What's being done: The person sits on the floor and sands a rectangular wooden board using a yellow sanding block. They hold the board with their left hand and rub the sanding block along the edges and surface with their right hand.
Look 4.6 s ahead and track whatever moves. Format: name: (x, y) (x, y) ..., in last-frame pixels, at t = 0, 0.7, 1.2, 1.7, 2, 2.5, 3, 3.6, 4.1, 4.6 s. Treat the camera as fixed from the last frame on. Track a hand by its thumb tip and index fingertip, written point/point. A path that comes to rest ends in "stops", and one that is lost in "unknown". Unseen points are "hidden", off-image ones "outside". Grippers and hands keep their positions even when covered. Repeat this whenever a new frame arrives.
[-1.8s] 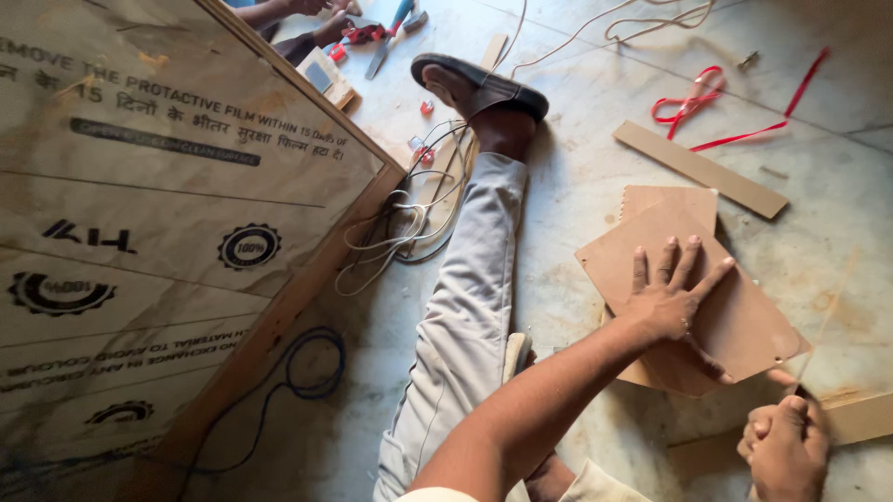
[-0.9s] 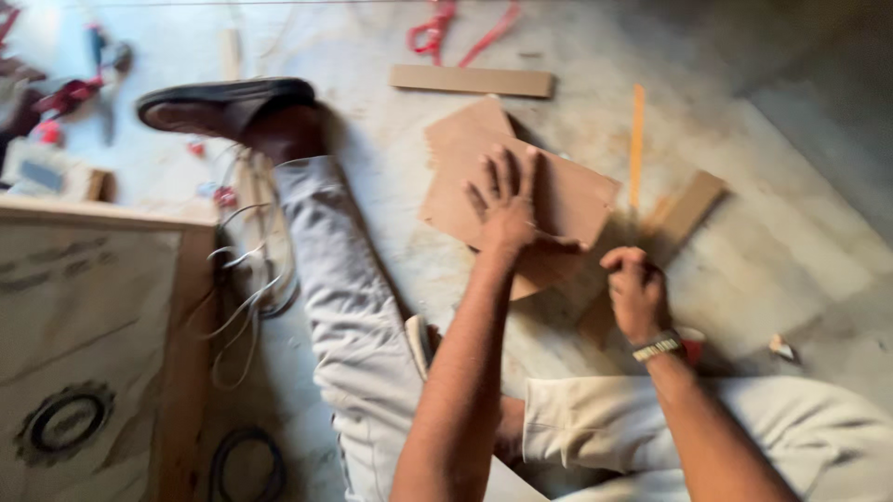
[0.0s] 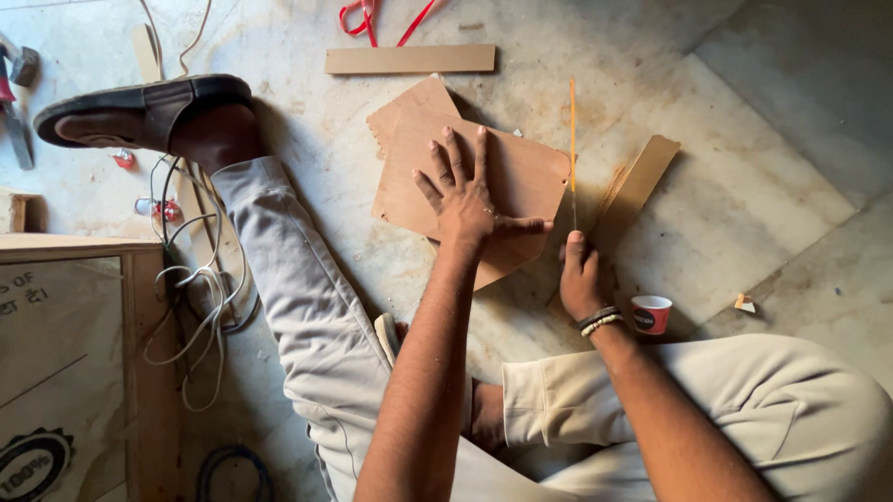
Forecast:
thin rectangular wooden board: (473, 184) (469, 187) (467, 184) (465, 184) (465, 183) (463, 185) (461, 183) (485, 179) (474, 193) (454, 173)
yellow saw blade with black handle: (573, 188) (562, 189) (571, 175) (573, 175) (570, 159) (565, 142) (561, 137) (595, 128) (579, 144) (573, 130)
left hand: (547, 236)/(471, 129) (549, 218)/(464, 130) (549, 217)/(462, 131) (551, 218)/(462, 130) (550, 223)/(461, 132) (545, 227)/(463, 134) (542, 229)/(465, 134) (522, 200)/(463, 127) (541, 227)/(460, 143) (530, 221)/(443, 120)
right hand: (574, 230)/(567, 258) (562, 215)/(560, 228) (576, 221)/(575, 237) (580, 224)/(578, 253) (580, 207)/(580, 235) (579, 190)/(577, 223) (578, 184)/(579, 216) (593, 177)/(592, 203) (589, 178)/(585, 213) (580, 171)/(576, 206)

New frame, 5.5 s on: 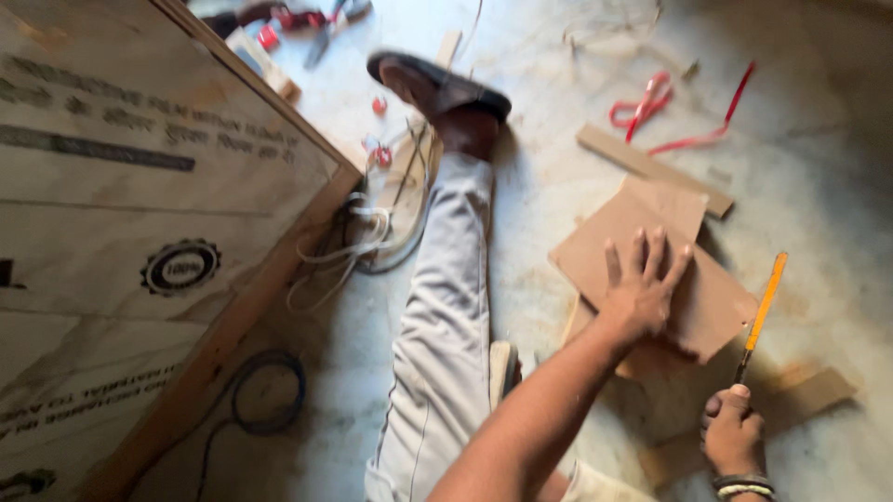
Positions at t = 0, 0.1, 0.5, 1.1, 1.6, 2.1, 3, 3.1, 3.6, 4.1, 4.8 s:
thin rectangular wooden board: (653, 279) (656, 279) (658, 274) (655, 278) (647, 291) (660, 283) (677, 332) (675, 333) (670, 330) (703, 332) (672, 304)
yellow saw blade with black handle: (752, 344) (763, 320) (755, 341) (755, 337) (754, 315) (765, 331) (777, 338) (773, 356) (778, 366) (785, 300) (790, 348)
left hand: (665, 297)/(689, 239) (665, 299)/(693, 246) (692, 359)/(691, 240) (656, 316)/(695, 252) (694, 375)/(668, 260) (684, 372)/(689, 258) (727, 402)/(700, 293) (727, 400)/(697, 291) (705, 349)/(694, 290) (724, 364)/(719, 300) (700, 357)/(704, 287)
right hand: (741, 385)/(711, 413) (755, 357)/(730, 390) (740, 386)/(712, 410) (751, 380)/(729, 410) (746, 361)/(722, 389) (747, 377)/(721, 398) (782, 382)/(754, 408) (777, 401)/(749, 425) (767, 367)/(750, 376) (752, 335)/(705, 338) (791, 399)/(727, 388)

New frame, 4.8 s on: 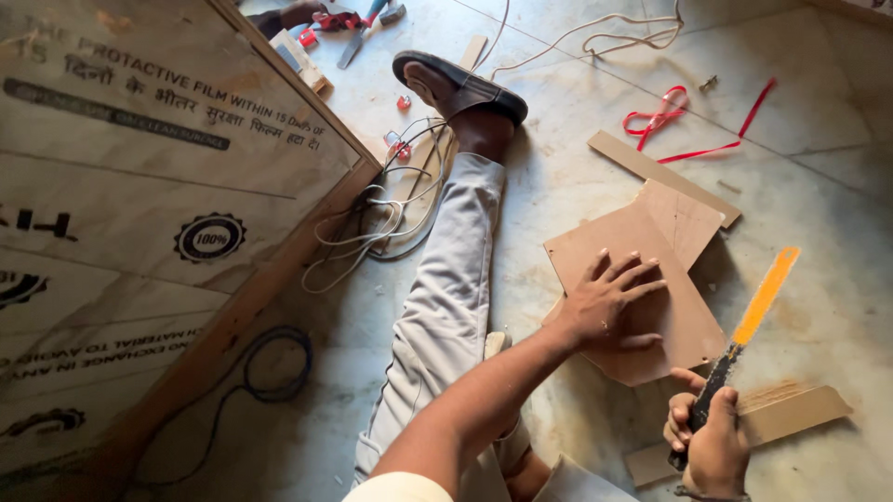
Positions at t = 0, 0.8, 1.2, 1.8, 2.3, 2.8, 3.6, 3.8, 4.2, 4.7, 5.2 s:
thin rectangular wooden board: (635, 296) (624, 302) (638, 298) (634, 292) (635, 291) (631, 293) (603, 306) (628, 298) (636, 302) (641, 315) (631, 297)
yellow saw blade with black handle: (738, 342) (721, 349) (773, 375) (726, 360) (724, 367) (718, 372) (672, 359) (706, 357) (706, 348) (709, 370) (699, 345)
left hand: (656, 345)/(664, 281) (636, 359)/(646, 267) (642, 340)/(668, 274) (641, 382)/(676, 268) (641, 373)/(666, 272) (638, 368)/(653, 266) (611, 320)/(627, 275) (623, 316)/(640, 267) (629, 327)/(657, 271) (637, 323)/(677, 291) (668, 324)/(662, 271)
right hand: (735, 387)/(682, 378) (712, 397)/(682, 392) (762, 427)/(727, 435) (743, 409)/(714, 433) (736, 411)/(711, 435) (723, 424)/(702, 450) (667, 430)/(654, 424) (689, 418)/(678, 423) (704, 392)/(679, 411) (710, 420)/(687, 434) (685, 401)/(695, 381)

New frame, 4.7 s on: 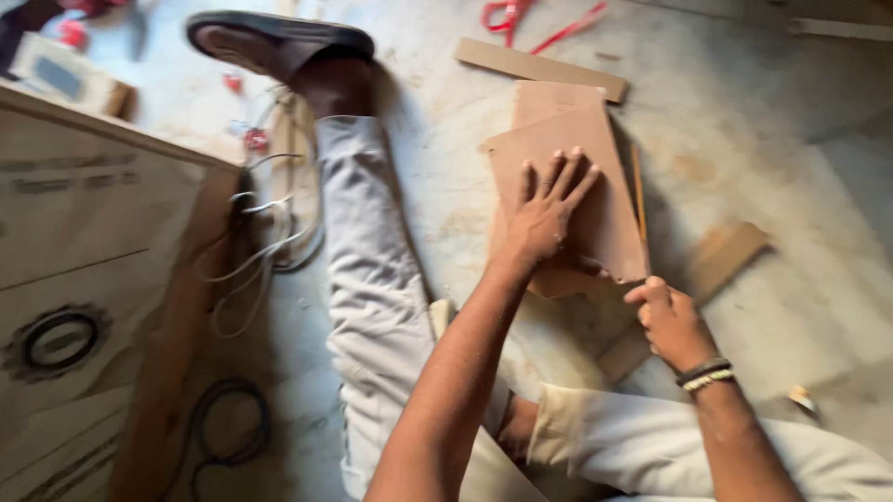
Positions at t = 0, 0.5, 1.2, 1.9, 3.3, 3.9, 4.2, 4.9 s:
thin rectangular wooden board: (567, 202) (551, 189) (537, 179) (536, 189) (536, 185) (536, 185) (535, 187) (529, 185)
yellow saw blade with black handle: (643, 234) (630, 216) (618, 202) (618, 218) (625, 208) (624, 211) (621, 210) (609, 206)
left hand: (565, 212)/(596, 165) (596, 205)/(576, 148) (576, 175)/(562, 130) (580, 187)/(553, 136) (581, 183)/(553, 132) (581, 186)/(553, 134) (580, 187)/(552, 135) (573, 185)/(547, 132)
right hand: (655, 284)/(637, 302) (630, 280)/(634, 253) (632, 265)/(623, 234) (624, 274)/(629, 242) (630, 261)/(634, 233) (628, 266)/(633, 236) (624, 264)/(629, 240) (613, 259)/(617, 234)

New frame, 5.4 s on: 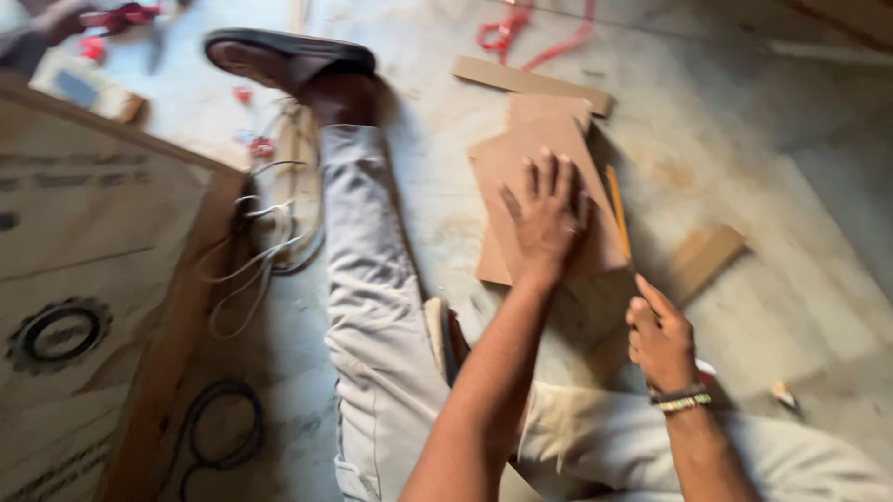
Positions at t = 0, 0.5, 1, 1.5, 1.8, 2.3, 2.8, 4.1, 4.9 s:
thin rectangular wooden board: (548, 204) (547, 209) (546, 206) (551, 207) (568, 203) (573, 197) (578, 200) (566, 216) (569, 221)
yellow saw blade with black handle: (627, 247) (626, 269) (625, 256) (674, 298) (651, 274) (636, 256) (641, 252) (640, 250) (641, 267)
left hand: (588, 194)/(564, 157) (592, 201)/(568, 164) (591, 204)/(567, 165) (588, 205)/(573, 167) (621, 266)/(582, 191) (601, 301)/(595, 202) (594, 296)/(589, 200) (606, 295)/(596, 203) (606, 295)/(595, 205)
right hand: (634, 303)/(634, 280) (630, 316)/(632, 293) (629, 312)/(632, 288) (665, 352)/(652, 338) (660, 312)/(637, 330) (634, 291)/(618, 313) (638, 296)/(626, 314) (645, 296)/(630, 320) (641, 326)/(627, 351)

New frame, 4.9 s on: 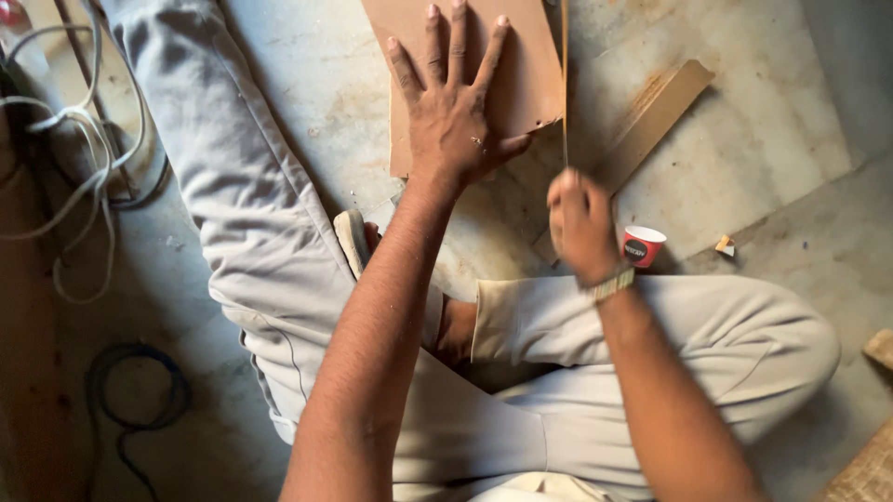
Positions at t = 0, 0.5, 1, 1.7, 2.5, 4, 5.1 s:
thin rectangular wooden board: (467, 50) (466, 49) (468, 47) (443, 43) (434, 44) (426, 32) (421, 26)
yellow saw blade with black handle: (565, 98) (563, 107) (570, 103) (558, 65) (558, 65) (571, 33) outside
left hand: (527, 144)/(498, 18) (529, 138)/(501, 13) (532, 138)/(503, 15) (526, 129)/(494, 15) (529, 127)/(491, 15) (526, 63)/outside (509, 43)/outside
right hand: (569, 174)/(555, 204) (568, 172)/(554, 205) (576, 167)/(562, 202) (564, 120)/(552, 156) (559, 108)/(548, 145) (562, 112)/(579, 84) (546, 48)/(563, 38)

